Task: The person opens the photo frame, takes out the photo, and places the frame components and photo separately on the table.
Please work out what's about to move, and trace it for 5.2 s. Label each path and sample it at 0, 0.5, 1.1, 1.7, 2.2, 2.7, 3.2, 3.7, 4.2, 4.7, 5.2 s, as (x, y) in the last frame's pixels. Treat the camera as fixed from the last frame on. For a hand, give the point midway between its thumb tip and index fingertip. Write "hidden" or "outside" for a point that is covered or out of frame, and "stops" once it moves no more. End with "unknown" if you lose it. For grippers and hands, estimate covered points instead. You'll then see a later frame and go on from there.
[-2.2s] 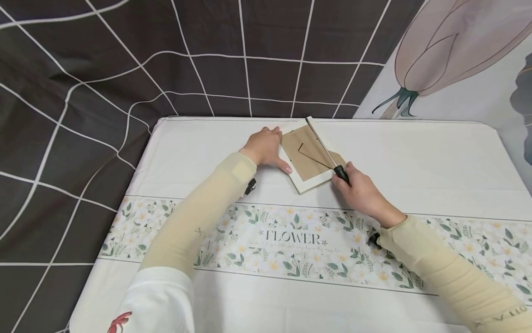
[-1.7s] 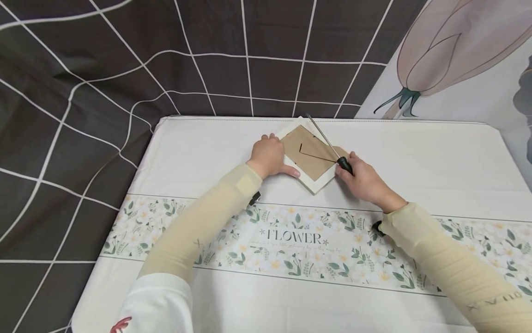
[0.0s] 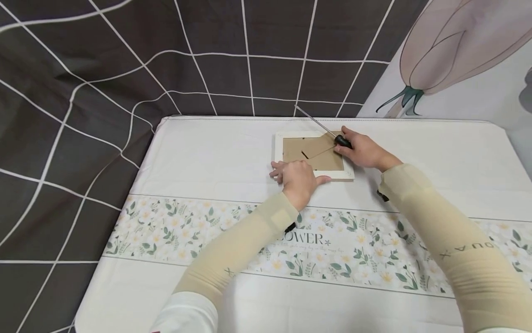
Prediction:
black-handled screwdriver: (330, 133) (331, 138) (349, 160) (332, 179) (331, 176) (327, 175) stops
left hand: (312, 175) (305, 179) (292, 144) (288, 156) stops
right hand: (342, 139) (342, 152) (356, 180) (345, 198) (341, 194) (337, 193) stops

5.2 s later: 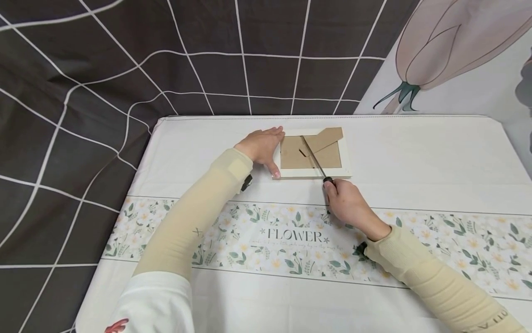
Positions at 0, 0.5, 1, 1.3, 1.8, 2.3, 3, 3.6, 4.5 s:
black-handled screwdriver: (323, 173) (323, 173) (322, 173) (321, 173) (323, 173) (323, 172) (330, 168) (337, 166) (323, 169)

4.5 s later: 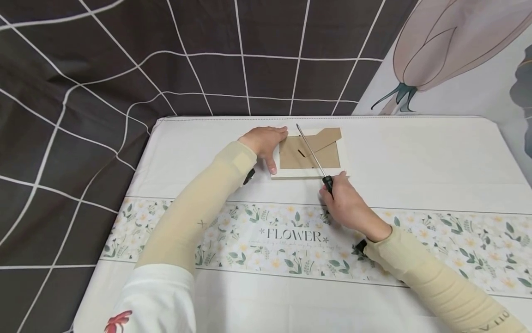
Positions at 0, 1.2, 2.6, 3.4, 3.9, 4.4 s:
black-handled screwdriver: (322, 169) (324, 156) (316, 136) (315, 135) (327, 150) (328, 179)
left hand: (285, 153) (283, 167) (307, 182) (316, 185) (292, 175) (288, 135)
right hand: (330, 191) (340, 169) (333, 147) (330, 143) (341, 155) (339, 200)

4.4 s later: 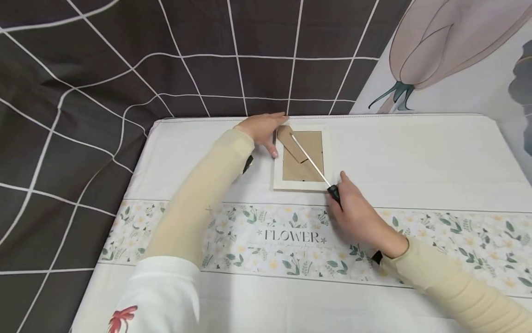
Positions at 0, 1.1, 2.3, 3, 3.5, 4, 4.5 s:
black-handled screwdriver: (324, 179) (309, 188) (320, 177) (324, 157) (323, 150) (323, 141) (321, 135)
left hand: (285, 135) (289, 140) (283, 144) (278, 156) (282, 163) (289, 171) (300, 178)
right hand: (336, 201) (323, 208) (333, 194) (338, 170) (337, 161) (338, 145) (336, 142)

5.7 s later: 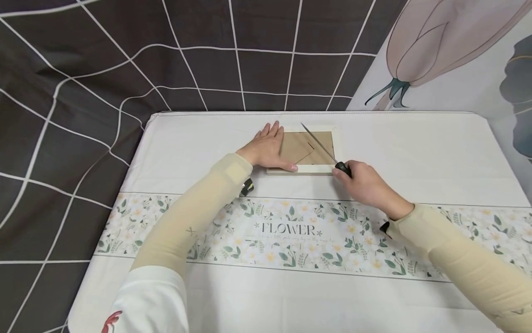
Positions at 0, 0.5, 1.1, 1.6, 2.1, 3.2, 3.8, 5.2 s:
black-handled screwdriver: (332, 158) (331, 167) (325, 167) (324, 168) (324, 168) (321, 168) stops
right hand: (342, 174) (341, 183) (334, 183) (333, 184) (332, 184) (325, 181) (325, 180) (323, 174)

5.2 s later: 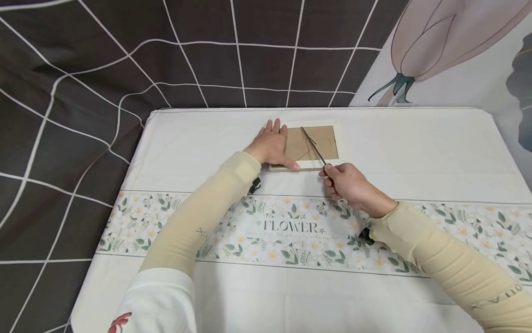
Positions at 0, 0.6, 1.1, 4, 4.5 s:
black-handled screwdriver: (324, 163) (329, 160) (350, 157) (434, 159) (436, 162)
right hand: (326, 172) (333, 172) (357, 170) (452, 173) (381, 167)

